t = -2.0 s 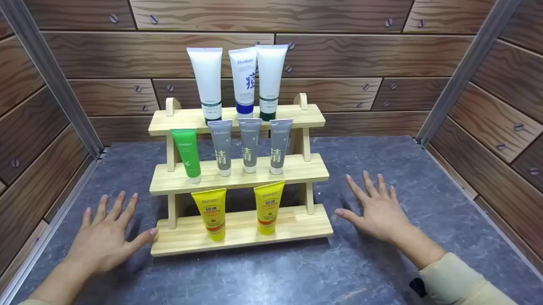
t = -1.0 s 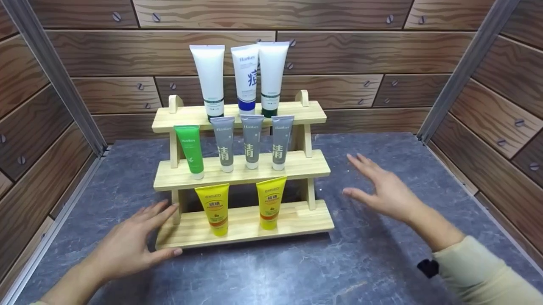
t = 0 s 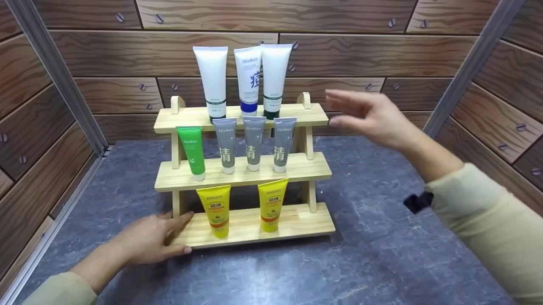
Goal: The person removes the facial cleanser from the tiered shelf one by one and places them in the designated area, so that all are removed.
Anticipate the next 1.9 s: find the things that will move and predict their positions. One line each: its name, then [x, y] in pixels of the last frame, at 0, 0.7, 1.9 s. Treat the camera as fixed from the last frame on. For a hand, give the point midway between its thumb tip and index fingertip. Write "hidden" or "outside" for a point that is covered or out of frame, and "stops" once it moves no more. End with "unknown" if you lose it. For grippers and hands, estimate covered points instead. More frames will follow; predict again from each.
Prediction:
right hand: [334, 113] [305, 65] [276, 63]

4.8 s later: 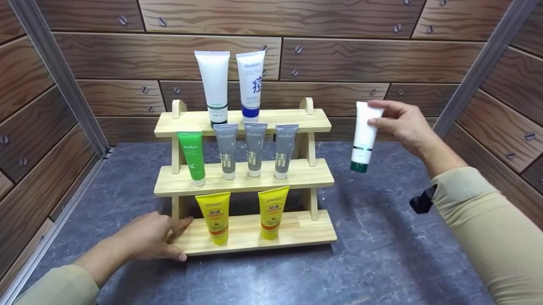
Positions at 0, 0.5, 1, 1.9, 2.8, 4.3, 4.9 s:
white tube with dark green cap: [365, 136] [359, 148] [352, 159] [342, 175] [336, 184] [336, 188] [338, 188]
right hand: [372, 119] [365, 131] [358, 141] [345, 158] [337, 167] [338, 171] [344, 171]

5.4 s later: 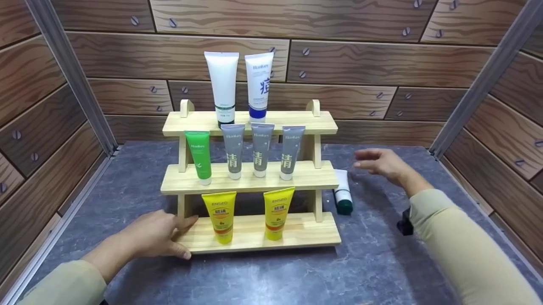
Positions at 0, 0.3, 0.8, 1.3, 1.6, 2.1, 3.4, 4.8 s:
white tube with blue band: [258, 87] [258, 87] [258, 87] [258, 87] [258, 87] [258, 87] [259, 88] [281, 88]
right hand: [360, 163] [366, 154] [367, 137] [358, 111] [343, 99] [311, 84] [265, 68] [288, 72]

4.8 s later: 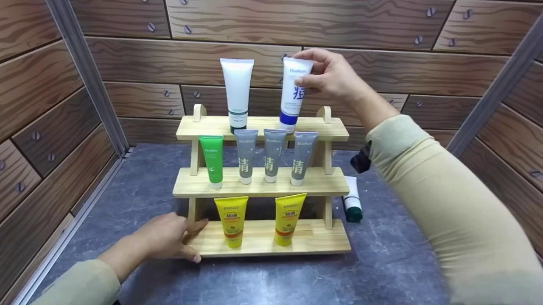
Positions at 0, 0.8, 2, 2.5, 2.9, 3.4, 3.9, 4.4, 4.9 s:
white tube with blue band: [293, 94] [333, 95] [381, 118] [390, 135] [393, 146] [390, 160] [385, 172] [384, 181] [383, 188]
right hand: [301, 79] [341, 78] [389, 98] [397, 116] [402, 129] [397, 142] [392, 154] [390, 163] [388, 170]

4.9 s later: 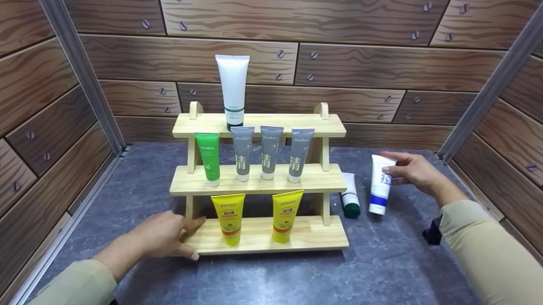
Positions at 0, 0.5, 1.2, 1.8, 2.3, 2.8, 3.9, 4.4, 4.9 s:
white tube with blue band: [381, 184] [379, 190] [376, 192] [374, 193] [373, 193] [371, 195] stops
right hand: [385, 166] [382, 171] [378, 174] [376, 175] [375, 175] [373, 177] [370, 179] [373, 180] [375, 181]

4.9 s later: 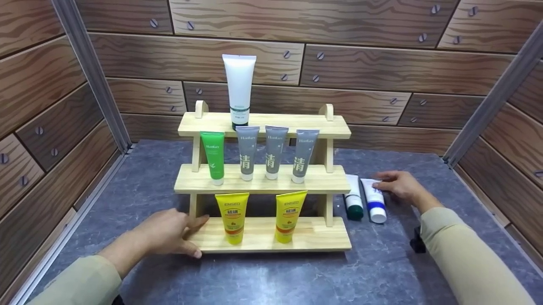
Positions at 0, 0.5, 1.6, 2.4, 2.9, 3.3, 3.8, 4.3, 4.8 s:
right hand: [379, 183] [389, 180] [386, 144] [337, 104] [295, 83] [268, 73] [247, 69] [240, 76] [241, 75]

